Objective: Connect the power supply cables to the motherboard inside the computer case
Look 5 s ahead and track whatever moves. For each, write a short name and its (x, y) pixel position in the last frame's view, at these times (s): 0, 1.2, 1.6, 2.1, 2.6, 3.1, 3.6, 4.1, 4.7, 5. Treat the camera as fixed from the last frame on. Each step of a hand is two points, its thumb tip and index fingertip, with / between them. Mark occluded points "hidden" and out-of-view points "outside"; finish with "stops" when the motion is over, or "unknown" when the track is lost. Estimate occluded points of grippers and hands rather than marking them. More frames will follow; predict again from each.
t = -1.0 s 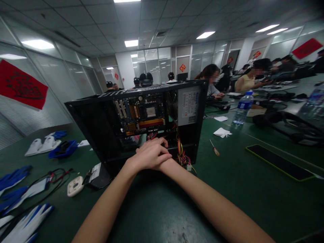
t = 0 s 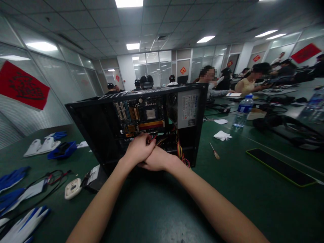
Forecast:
left hand: (154, 141)/(150, 142) (149, 145)/(152, 145) stops
right hand: (139, 165)/(137, 157) (149, 146)/(151, 148) (149, 146)/(151, 149) (150, 146)/(151, 148) (150, 146)/(151, 149) (150, 146)/(150, 148) (151, 146)/(151, 149) (150, 145)/(151, 149) (151, 146)/(152, 144) (152, 146)/(152, 142)

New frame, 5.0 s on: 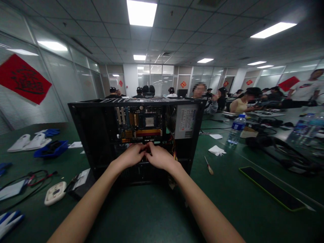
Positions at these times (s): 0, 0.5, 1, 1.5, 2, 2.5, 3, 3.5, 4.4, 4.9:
left hand: (145, 152)/(149, 152) (144, 153)/(150, 153) (145, 152)/(149, 154) (144, 149)/(148, 146) (145, 149)/(146, 154) (146, 153)/(149, 157) (147, 151)/(149, 152) (151, 149)/(149, 155) (146, 147)/(145, 153) (145, 146)/(142, 150)
right hand: (147, 153)/(148, 149) (148, 153)/(148, 151) (148, 153)/(147, 151) (147, 152)/(146, 150) (147, 151)/(147, 146) (149, 150)/(147, 149) (148, 148)/(146, 145) (150, 146)/(146, 148) stops

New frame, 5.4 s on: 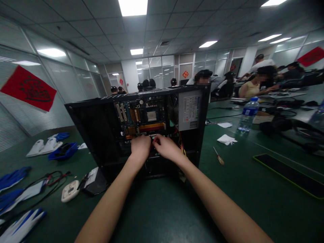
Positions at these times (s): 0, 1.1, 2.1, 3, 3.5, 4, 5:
right hand: (154, 143)/(153, 143) (157, 139)/(158, 130) (154, 141)/(157, 136) (158, 137)/(157, 141) (155, 136)/(153, 139) (153, 136)/(151, 139) unknown

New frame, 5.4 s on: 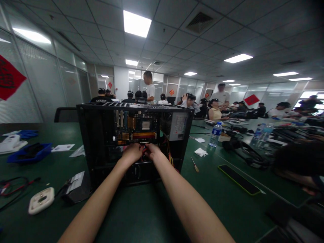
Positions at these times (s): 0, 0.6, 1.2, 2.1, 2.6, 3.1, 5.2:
multicolored power supply cable bundle with connector: (145, 151) (145, 151) (145, 151) (144, 151) (144, 150) (145, 150) (150, 156)
left hand: (143, 147)/(142, 151) (143, 147)/(143, 151) (143, 147)/(142, 151) (141, 148)/(141, 150) (141, 148)/(141, 151) (141, 145)/(139, 146) (149, 152)/(149, 156)
right hand: (145, 145)/(146, 143) (145, 145)/(147, 143) (145, 145)/(146, 142) (142, 145)/(144, 144) (140, 145)/(143, 144) (145, 147)/(146, 151) unknown

